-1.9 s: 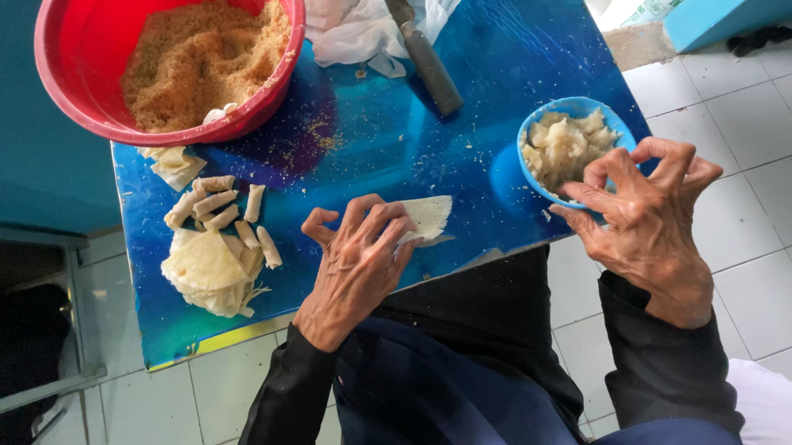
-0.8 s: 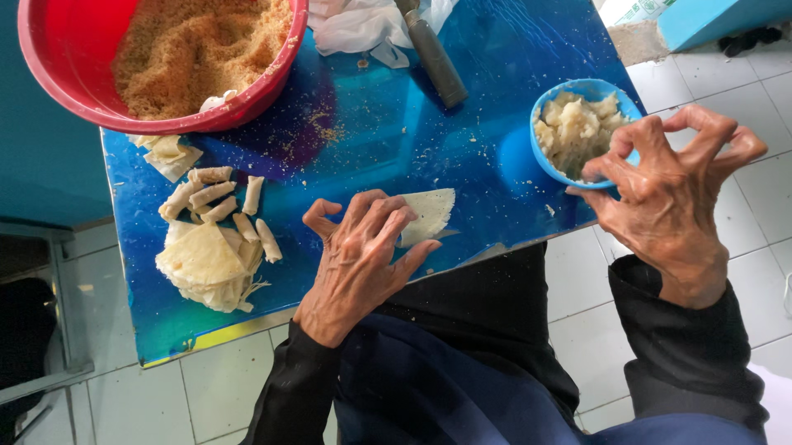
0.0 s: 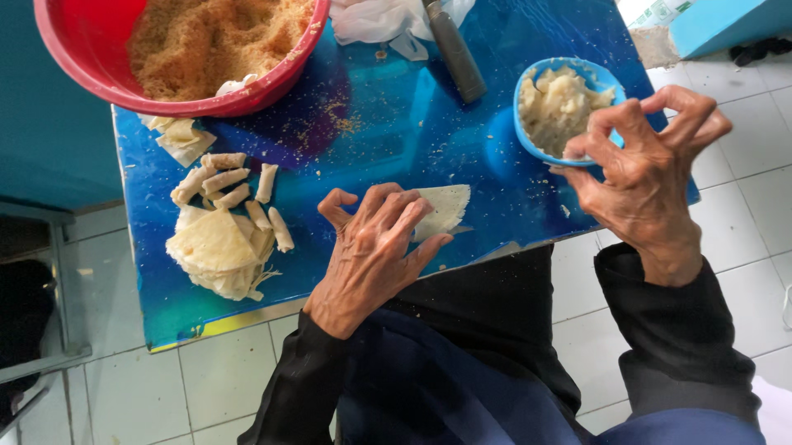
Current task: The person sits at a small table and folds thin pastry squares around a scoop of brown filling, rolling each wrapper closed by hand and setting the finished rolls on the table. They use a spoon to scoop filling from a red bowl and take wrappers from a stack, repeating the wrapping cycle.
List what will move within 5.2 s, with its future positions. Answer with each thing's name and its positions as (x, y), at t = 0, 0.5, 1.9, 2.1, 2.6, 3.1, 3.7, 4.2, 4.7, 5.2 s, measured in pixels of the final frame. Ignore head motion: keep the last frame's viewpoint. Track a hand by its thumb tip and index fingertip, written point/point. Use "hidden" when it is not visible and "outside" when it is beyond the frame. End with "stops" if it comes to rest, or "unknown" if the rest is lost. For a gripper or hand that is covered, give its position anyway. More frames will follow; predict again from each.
white plastic spoon: (235, 85) (235, 85) (235, 85) (235, 85) (235, 85) (235, 85) (235, 85) (248, 76) (237, 56) (309, 77)
thin pastry wrapper: (442, 209) (442, 210) (422, 214) (420, 216) (422, 214) (414, 214) (420, 213) (422, 211) (419, 213) (425, 211)
left hand: (448, 240)/(428, 207) (428, 232)/(424, 200) (392, 217)/(381, 163) (396, 219)/(386, 171) (395, 217)/(382, 167) (396, 217)/(388, 173) (389, 219)/(396, 179) (395, 217)/(399, 183) (394, 216)/(398, 189) (401, 221)/(400, 213)
right hand: (564, 169)/(583, 166) (477, 217)/(457, 192) (459, 200)/(436, 186) (441, 220)/(409, 197) (481, 226)/(451, 206) (429, 208)/(400, 184) (449, 179)/(439, 158) (256, 66)/(262, 54) (251, 1)/(253, 14) (358, 31)/(353, 48)

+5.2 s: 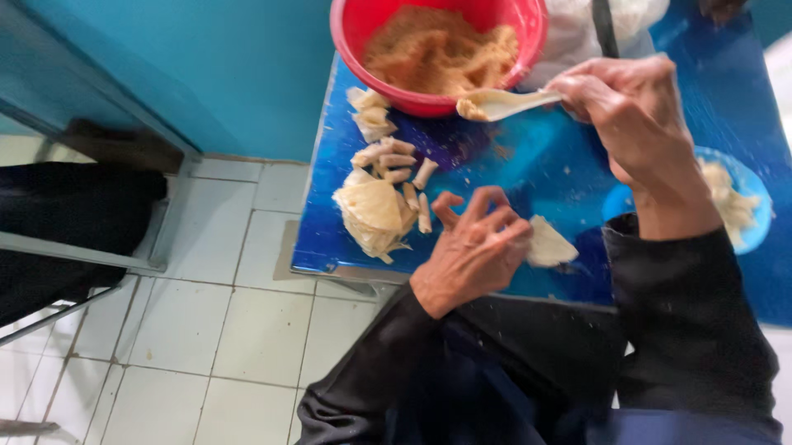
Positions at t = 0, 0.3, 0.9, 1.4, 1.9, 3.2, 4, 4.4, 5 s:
white plastic spoon: (505, 104) (580, 215) (568, 241) (561, 240) (555, 160) (476, 87) stops
left hand: (521, 246)/(525, 237) (510, 253)/(524, 219) (512, 251)/(524, 216) (510, 251)/(519, 223) (503, 262)/(491, 231) (503, 250)/(503, 244) (517, 258)/(529, 248) (521, 251)/(524, 244) (522, 247)/(529, 239)
right hand: (568, 80)/(551, 92) (643, 202)/(627, 205) (612, 247)/(609, 240) (617, 265)/(599, 250) (619, 199)/(614, 180) (564, 254)/(571, 244) (547, 264)/(553, 240) (537, 268)/(541, 245) (543, 248)/(537, 228)

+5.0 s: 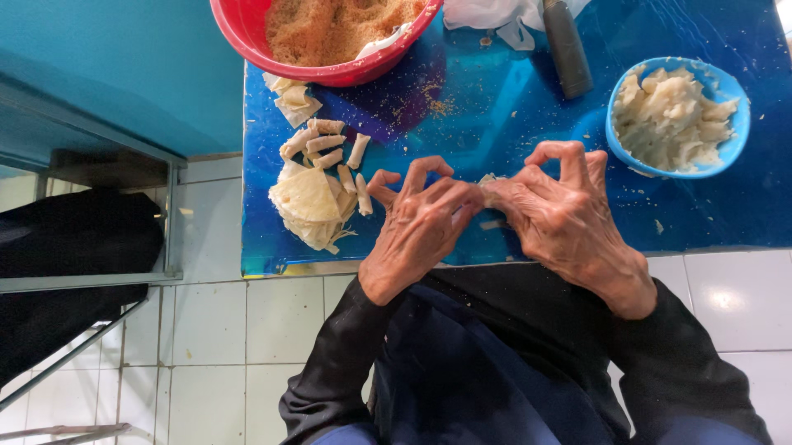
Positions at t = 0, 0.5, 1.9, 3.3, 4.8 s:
thin pastry wrapper: (489, 189) (485, 191) (490, 186) (479, 176) (485, 203)
left hand: (475, 209)/(480, 200) (473, 214)/(481, 193) (475, 208)/(479, 190) (474, 198)/(477, 160) (480, 219)/(475, 189)
right hand: (498, 206)/(486, 186) (496, 202)/(493, 188) (498, 199)/(496, 183) (497, 184)/(487, 167) (488, 215)/(503, 186)

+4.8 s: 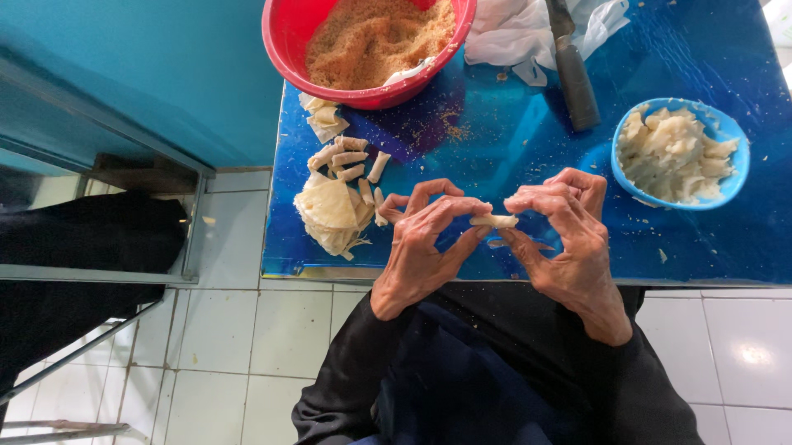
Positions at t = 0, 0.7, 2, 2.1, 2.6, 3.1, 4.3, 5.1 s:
thin pastry wrapper: (494, 221) (471, 217) (349, 157) stops
thin pastry wrapper: hidden hidden (331, 205) (330, 206) (332, 207) (326, 203) (439, 162) (511, 223)
left hand: (488, 236)/(485, 208) (462, 222)/(457, 209) (322, 192)/(320, 188) (319, 190)/(319, 184) (320, 196)/(322, 172) (328, 229)/(295, 169) (327, 219)/(292, 166) (483, 246)/(486, 221)
right hand: (496, 233)/(512, 207) (503, 227)/(516, 212) (512, 221)/(524, 219) (512, 221)/(522, 219) (511, 220)/(520, 218) (443, 224)/(446, 217) (456, 147)/(457, 140) (656, 229)/(659, 208)

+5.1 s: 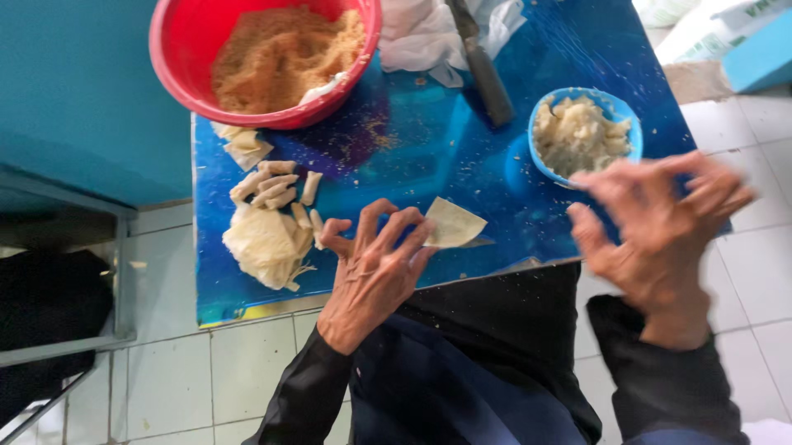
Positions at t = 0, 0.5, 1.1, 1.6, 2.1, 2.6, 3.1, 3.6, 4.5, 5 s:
white plastic spoon: (322, 89) (322, 89) (322, 89) (322, 89) (322, 89) (322, 89) (301, 77) (299, 72) (303, 93) (315, 56)
right hand: (580, 209)/(579, 189) (582, 200)/(583, 184) (475, 230)/(460, 212) (476, 220)/(448, 199) (467, 222)/(441, 204) (437, 145)/(424, 118) (310, 45)/(313, 46) (322, 19)/(320, 37) (311, 58)/(311, 62) (356, 11)/(350, 21)

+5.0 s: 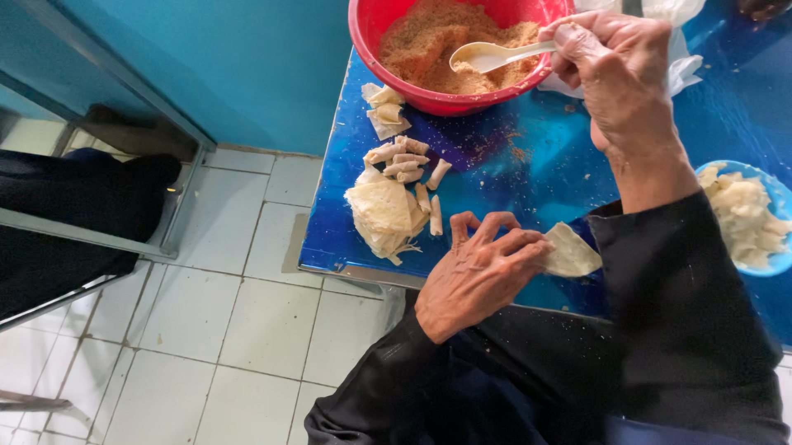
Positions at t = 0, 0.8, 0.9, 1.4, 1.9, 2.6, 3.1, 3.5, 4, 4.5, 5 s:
white plastic spoon: (497, 54) (466, 76) (443, 81) (494, 64) (609, 225) (598, 253) (624, 215) (479, 65) (471, 74) stops
thin pastry wrapper: (569, 252) (553, 255) (541, 255) (560, 253) (564, 254) (557, 255) (565, 253) stops
left hand: (537, 272)/(549, 247) (539, 275)/(534, 240) (538, 275)/(531, 240) (540, 273)/(532, 238) (529, 265)/(535, 229) (534, 270)/(536, 238) (532, 275)/(540, 242) (528, 268)/(544, 235) (527, 264)/(544, 236) (527, 261)/(550, 233) (543, 260)/(564, 226)
right hand: (561, 24)/(547, 32) (487, 43)/(480, 53) (473, 47)/(468, 56) (560, 35)/(541, 42) (695, 218)/(669, 218) (668, 259)/(663, 252) (709, 226)/(687, 222) (528, 66)/(527, 66) (608, 264)/(611, 252) (593, 265)/(599, 261) (581, 268)/(587, 256)

